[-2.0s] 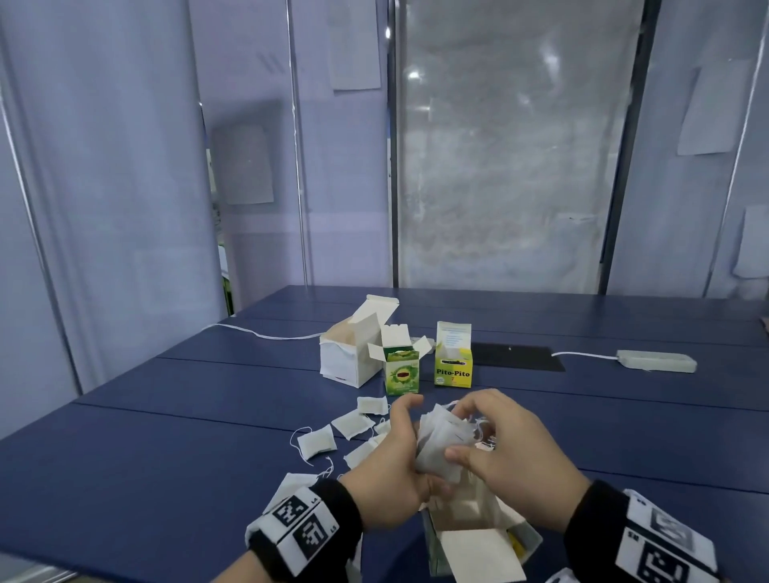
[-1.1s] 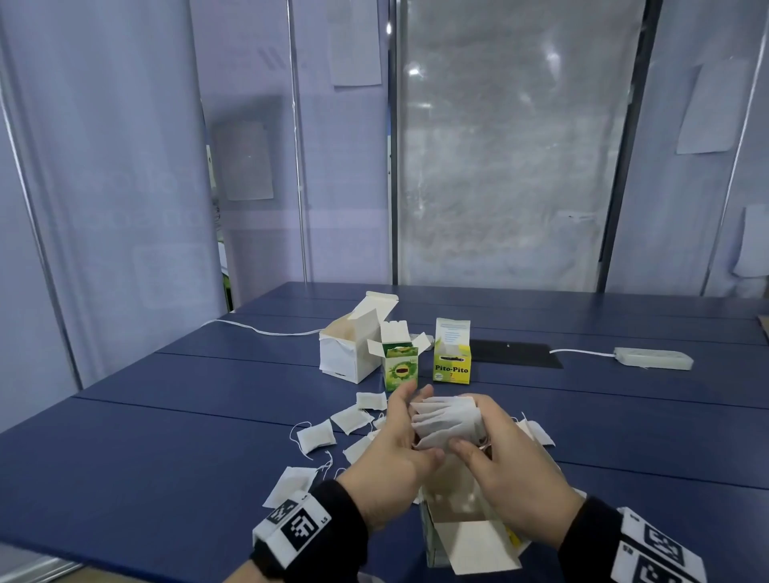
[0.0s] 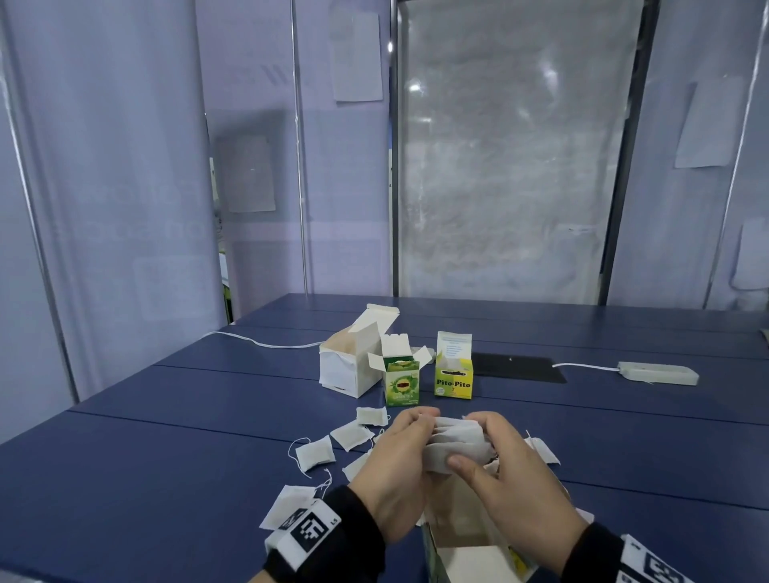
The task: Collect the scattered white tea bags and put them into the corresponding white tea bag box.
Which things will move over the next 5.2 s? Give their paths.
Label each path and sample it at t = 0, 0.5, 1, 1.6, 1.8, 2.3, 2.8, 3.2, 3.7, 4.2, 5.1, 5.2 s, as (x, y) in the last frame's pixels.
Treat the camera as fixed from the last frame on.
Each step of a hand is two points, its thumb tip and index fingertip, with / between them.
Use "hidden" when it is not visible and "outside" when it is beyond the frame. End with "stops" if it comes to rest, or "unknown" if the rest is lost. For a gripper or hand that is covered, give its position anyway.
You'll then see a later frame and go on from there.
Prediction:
bunch of white tea bags: (457, 444) (462, 440) (465, 442) (467, 443) (464, 442) (469, 435) (454, 421) (464, 429) (458, 431) (448, 433) (455, 455) (467, 454)
left hand: (432, 416)/(444, 414) (432, 426)/(438, 425) (436, 424)/(438, 434) (443, 420)/(437, 434) (442, 418)/(439, 427) (466, 398)/(481, 383) (477, 457)/(455, 364) (494, 471)/(479, 390) (482, 474)/(472, 386) (475, 456)/(458, 404) (444, 435)/(435, 409) (462, 440)/(447, 413)
right hand: (446, 454)/(455, 431) (475, 442)/(458, 432) (476, 446)/(455, 445) (477, 451)/(462, 458) (474, 447)/(455, 450) (475, 436)/(451, 441) (467, 429)/(441, 437) (465, 458)/(467, 464) (458, 483)/(440, 468) (452, 463)/(433, 469) (468, 435)/(466, 450) (473, 431)/(476, 442)

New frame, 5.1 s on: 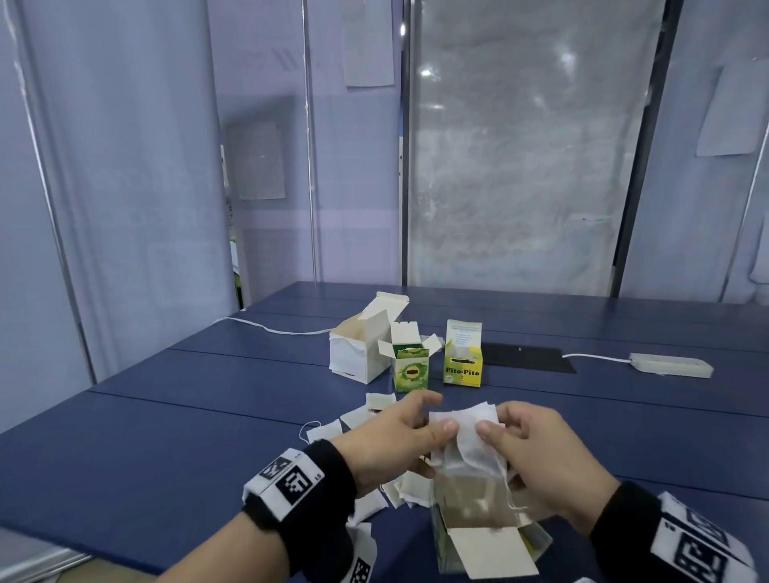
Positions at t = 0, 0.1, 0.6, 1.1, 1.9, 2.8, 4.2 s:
bunch of white tea bags: (466, 440) (479, 439) (486, 468) (472, 494) (468, 485) (472, 492) (460, 492)
left hand: (455, 420)/(446, 395) (473, 425)/(458, 399) (467, 474)/(460, 465) (469, 503)/(459, 461) (432, 465)/(426, 475) (434, 472)/(428, 477) (436, 474)/(437, 468)
right hand: (479, 421)/(477, 436) (484, 417)/(487, 428) (494, 484)/(475, 460) (500, 486)/(484, 486) (490, 478)/(480, 444) (487, 460)/(493, 474) (477, 488)/(470, 489)

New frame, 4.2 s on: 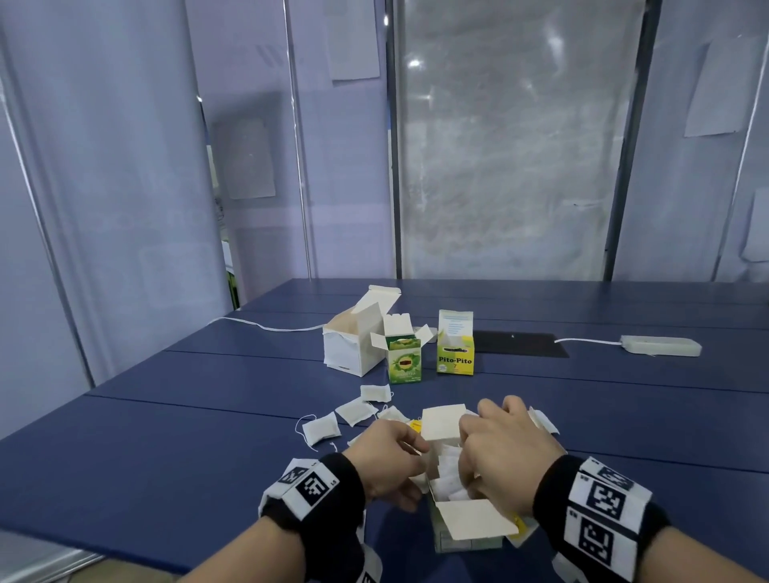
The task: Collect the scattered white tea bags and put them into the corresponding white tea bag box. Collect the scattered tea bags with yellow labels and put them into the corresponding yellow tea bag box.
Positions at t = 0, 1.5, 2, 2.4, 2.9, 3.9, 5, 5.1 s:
bunch of white tea bags: (448, 475) (468, 470) (476, 350) (510, 350) stops
white and pale green tea box: (463, 502) (474, 489) (470, 368) (510, 365) stops
tea bag with yellow label: hidden hidden (411, 431) (411, 431) (417, 430) (411, 431) (388, 399) (385, 402)
left hand: (426, 459)/(427, 453) (445, 460)/(435, 435) (396, 380)/(396, 373) (325, 449)/(334, 441) (416, 435)/(413, 428) (406, 428)/(406, 410) (391, 402)/(394, 393) (389, 404)/(393, 401)
right hand: (465, 471)/(460, 472) (477, 481)/(451, 461) (481, 380)/(493, 379) (520, 361)/(514, 369) (460, 443)/(443, 430) (520, 446)/(506, 440) (438, 432)/(421, 433) (437, 438)/(421, 439)

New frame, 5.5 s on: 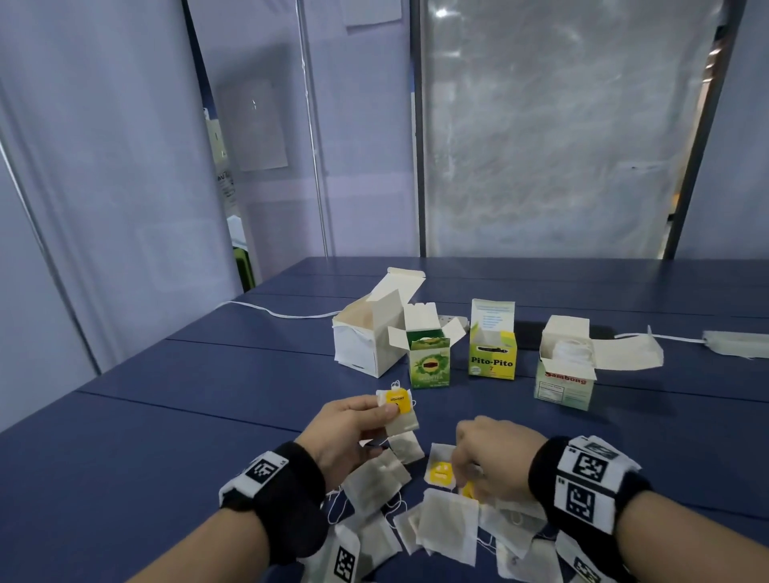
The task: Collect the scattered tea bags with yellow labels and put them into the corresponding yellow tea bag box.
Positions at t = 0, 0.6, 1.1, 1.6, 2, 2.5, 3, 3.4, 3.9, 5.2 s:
tea bag with yellow label: (398, 410) (435, 438) (426, 434) (397, 442) (367, 435) (392, 439) (385, 443) (439, 444) (448, 447) (481, 471)
tea bag with yellow label: (470, 489) (474, 449) (444, 445) hidden hidden hidden hidden hidden hidden hidden
tea bag with yellow label: (441, 466) (441, 466) (441, 466) (441, 466) (440, 471) (466, 486) (458, 463) (450, 451) hidden hidden
left hand: (398, 411)/(405, 410) (436, 437)/(423, 435) (434, 431)/(432, 435) (396, 434)/(396, 439) (368, 430)/(368, 432) (394, 432)/(392, 434) (386, 434)/(385, 435) (443, 440)/(450, 435) (441, 438)/(447, 441) (477, 464)/(480, 460)
right hand: (470, 484)/(458, 485) (467, 458)/(468, 440) (446, 436)/(444, 436) (450, 422)/(445, 430) (434, 468)/(420, 449) (462, 472)/(447, 460) (452, 456)/(463, 458) (451, 439)/(456, 439) (472, 443)/(475, 445) (617, 570)/(626, 543)

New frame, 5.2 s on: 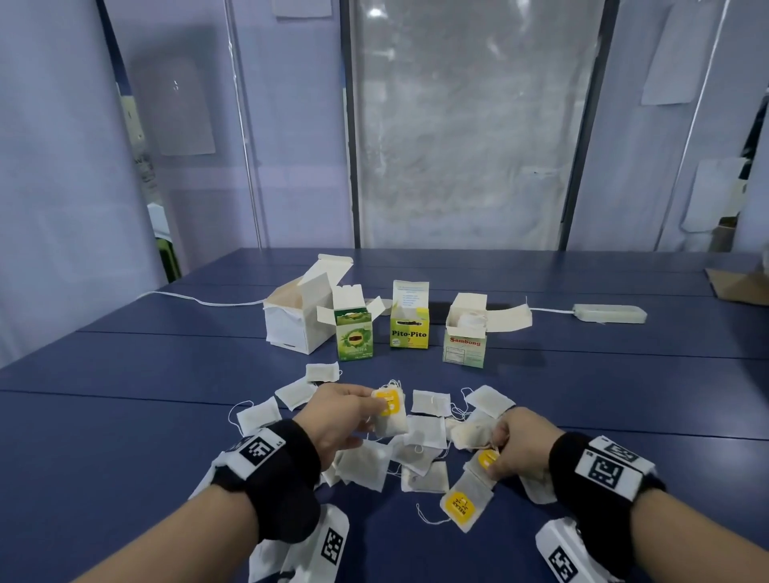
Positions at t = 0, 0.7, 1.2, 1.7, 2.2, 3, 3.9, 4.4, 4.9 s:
tea bag with yellow label: (388, 411) (420, 425) (419, 432) (375, 417) (380, 416) (410, 427) (414, 419) (376, 409) (374, 410)
tea bag with yellow label: (484, 465) (443, 451) (425, 443) hidden hidden hidden hidden hidden hidden
tea bag with yellow label: (465, 502) (465, 502) (465, 502) (465, 502) (464, 518) (416, 419) (416, 414) hidden hidden
left hand: (385, 406)/(388, 404) (419, 415)/(426, 418) (420, 412)/(428, 422) (369, 401)/(377, 407) (373, 400)/(381, 402) (412, 405)/(421, 409) (406, 391)/(421, 406) (367, 398)/(373, 401) (365, 397)/(370, 399)
right hand: (488, 474)/(495, 454) (445, 430)/(444, 412) (422, 415)/(435, 404) (521, 410)/(520, 411) (458, 523)/(446, 501) (425, 407)/(421, 411) (418, 397)/(415, 406) (501, 462)/(501, 463) (460, 434)/(468, 433)

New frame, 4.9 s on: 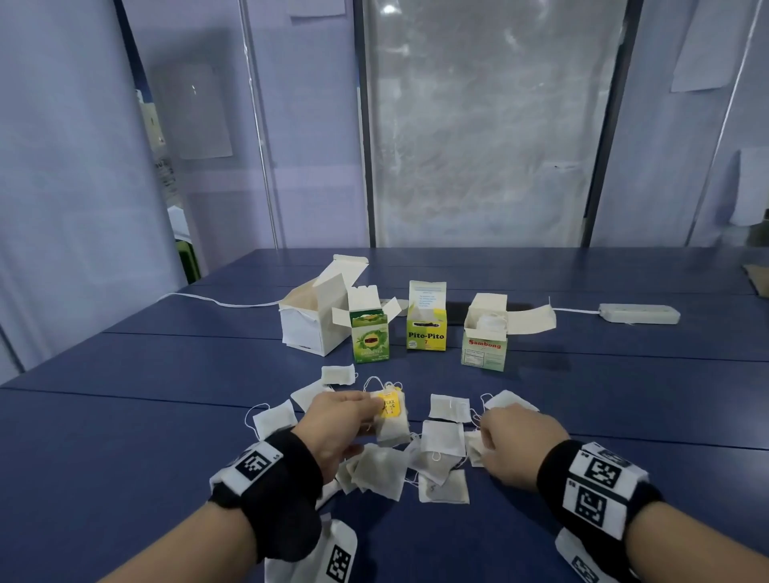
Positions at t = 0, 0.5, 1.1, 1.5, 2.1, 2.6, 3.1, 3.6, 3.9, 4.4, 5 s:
tea bag with yellow label: (390, 416) (433, 427) (417, 422) (387, 408) (384, 410) (402, 420) (421, 434) (387, 427) (349, 419) (346, 421) (348, 432)
tea bag with yellow label: hidden (439, 422) (420, 420) hidden hidden hidden hidden hidden hidden hidden hidden
tea bag with yellow label: (476, 448) (476, 448) (476, 448) (479, 447) (477, 453) (479, 440) (429, 431) hidden hidden hidden hidden
tea bag with yellow label: (443, 487) (443, 487) (443, 487) (443, 487) (443, 487) (443, 487) (443, 487) (443, 487) (465, 502) (470, 497) (369, 449)
left hand: (381, 402)/(386, 404) (438, 408)/(441, 413) (407, 408)/(418, 415) (376, 397)/(383, 400) (371, 398)/(377, 399) (393, 406)/(401, 407) (421, 407)/(429, 414) (378, 416)/(387, 417) (339, 404)/(344, 403) (335, 405)/(340, 403) (360, 423)/(368, 429)
right hand: (481, 441)/(489, 441) (445, 413)/(443, 419) (447, 429)/(448, 438) (477, 448)/(496, 445) (473, 447)/(497, 456) (480, 426)/(476, 435) (435, 417)/(434, 428) (436, 449)/(439, 457) (460, 495)/(481, 491) (475, 484)/(492, 494) (360, 415)/(367, 429)

